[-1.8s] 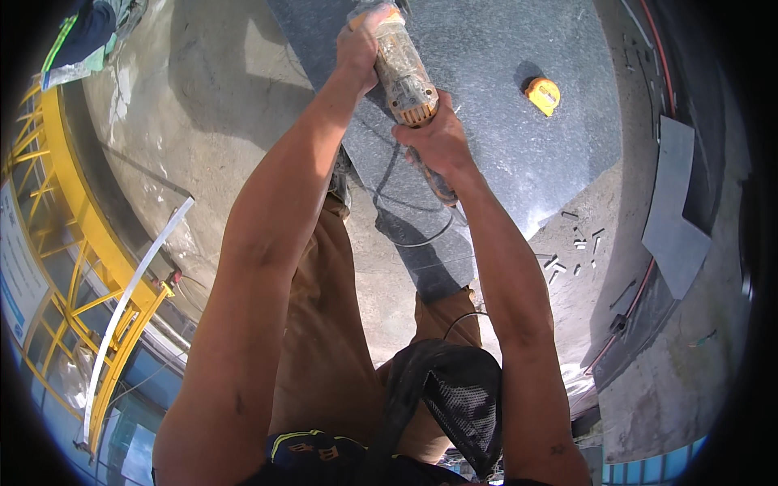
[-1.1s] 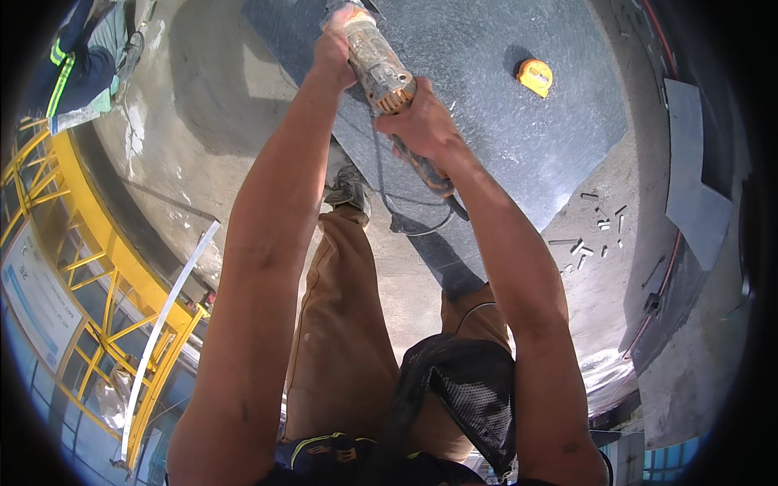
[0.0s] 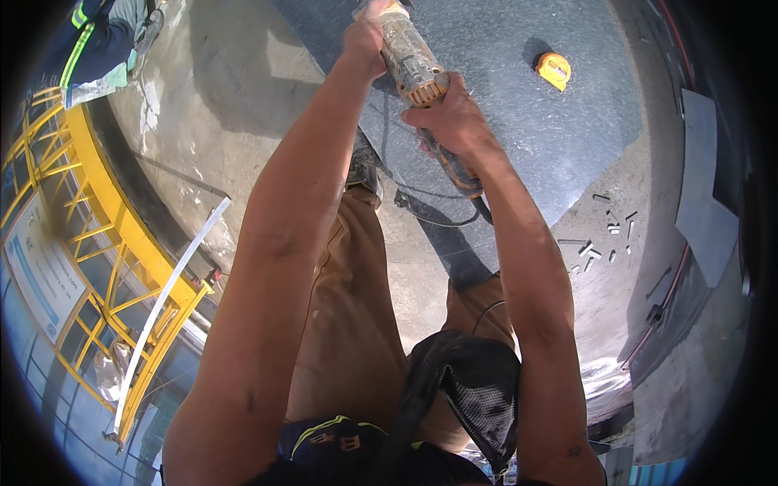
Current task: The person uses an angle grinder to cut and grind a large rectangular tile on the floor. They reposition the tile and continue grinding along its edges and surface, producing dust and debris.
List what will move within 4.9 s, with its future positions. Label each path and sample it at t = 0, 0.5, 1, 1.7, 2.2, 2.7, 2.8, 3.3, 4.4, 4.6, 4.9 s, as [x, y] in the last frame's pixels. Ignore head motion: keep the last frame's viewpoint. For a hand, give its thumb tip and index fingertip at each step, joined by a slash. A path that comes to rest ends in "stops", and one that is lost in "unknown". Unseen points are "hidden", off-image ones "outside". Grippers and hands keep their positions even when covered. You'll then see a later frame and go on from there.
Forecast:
orange and grey corded angle grinder: [421, 83] [424, 89] [409, 66] [419, 77] [425, 86] [410, 61] [413, 61] [426, 89] [427, 89] [430, 95] [429, 96]
left hand: [372, 14]/[391, 11] [375, 15]/[396, 18] [365, 2]/[384, 3] [375, 13]/[392, 11] [381, 19]/[394, 16] outside [365, 1]/outside [380, 13]/[396, 17] [386, 9]/[398, 15] [391, 11]/[404, 22] [390, 11]/[403, 22]
right hand: [401, 118]/[440, 87] [404, 124]/[446, 95] [389, 99]/[428, 76] [396, 108]/[443, 80] [400, 117]/[441, 90] [390, 94]/[432, 72] [391, 94]/[433, 72] [403, 120]/[446, 94] [403, 121]/[447, 92] [408, 128]/[450, 98] [408, 127]/[446, 101]

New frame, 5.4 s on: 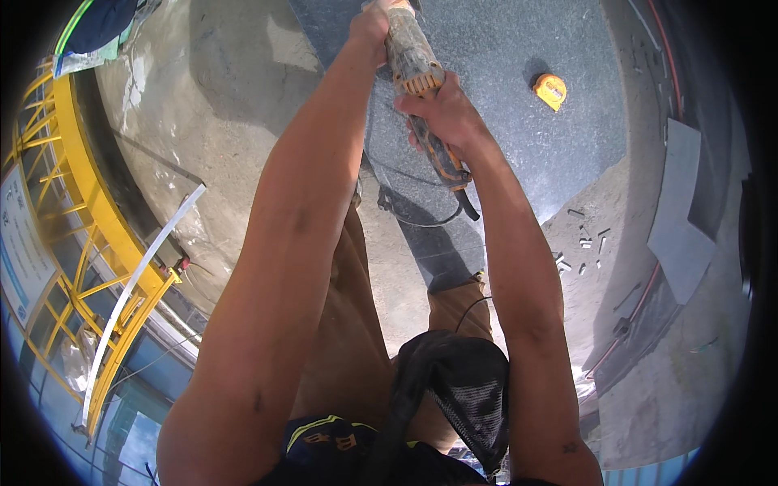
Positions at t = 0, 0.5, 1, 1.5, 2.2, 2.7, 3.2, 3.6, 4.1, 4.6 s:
orange and grey corded angle grinder: [418, 74] [431, 98] [432, 106] [423, 82] [431, 110] [430, 106] [424, 80] [433, 101] [436, 119] [432, 107]
left hand: [383, 3]/[402, 8] [401, 13]/[409, 23] [409, 15]/[411, 29] [392, 2]/[402, 13] [405, 20]/[415, 34] [404, 14]/[413, 29] unknown
right hand: [395, 102]/[433, 85] [406, 125]/[441, 107] [410, 133]/[446, 112] [401, 108]/[437, 91] [409, 139]/[445, 117] [407, 132]/[441, 112] [401, 107]/[436, 92] [408, 128]/[441, 110] [414, 147]/[447, 124] [411, 133]/[442, 116]

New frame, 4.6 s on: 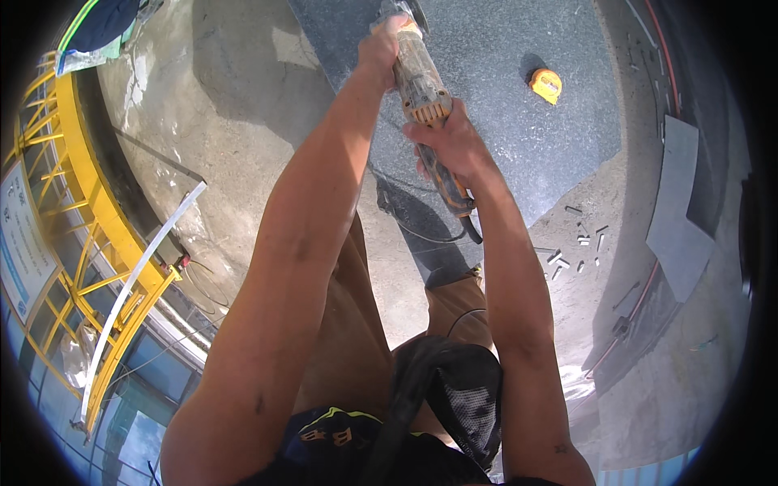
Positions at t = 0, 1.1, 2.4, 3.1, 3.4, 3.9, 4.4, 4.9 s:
orange and grey corded angle grinder: [427, 102] [430, 111] [420, 78] [431, 110] [432, 117] [422, 90] [427, 102] [434, 119]
left hand: [400, 15]/[413, 30] [403, 21]/[414, 34] [397, 6]/[405, 14] [407, 25]/[415, 37] [411, 29]/[414, 37] [384, 13]/[403, 23] [390, 19]/[409, 26] [410, 33]/[416, 41]
right hand: [405, 127]/[437, 111] [407, 137]/[440, 119] [399, 105]/[432, 96] [410, 140]/[442, 123] [412, 144]/[442, 126] [402, 115]/[432, 104] [405, 131]/[438, 118] [413, 149]/[442, 131]

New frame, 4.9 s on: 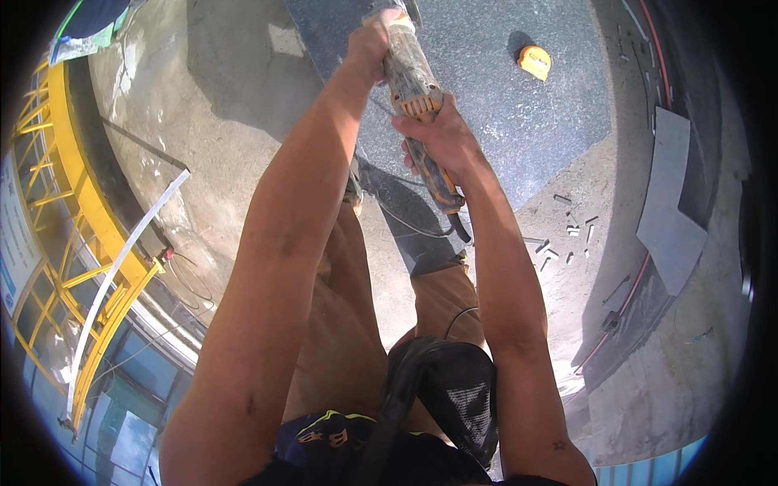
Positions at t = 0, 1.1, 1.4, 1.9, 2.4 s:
orange and grey corded angle grinder: [417, 96] [406, 64] [411, 80] [417, 99] [417, 101]
right hand: [393, 121]/[425, 106] [383, 88]/[419, 78] [387, 105]/[424, 93] [394, 126]/[429, 110] [395, 127]/[427, 111]

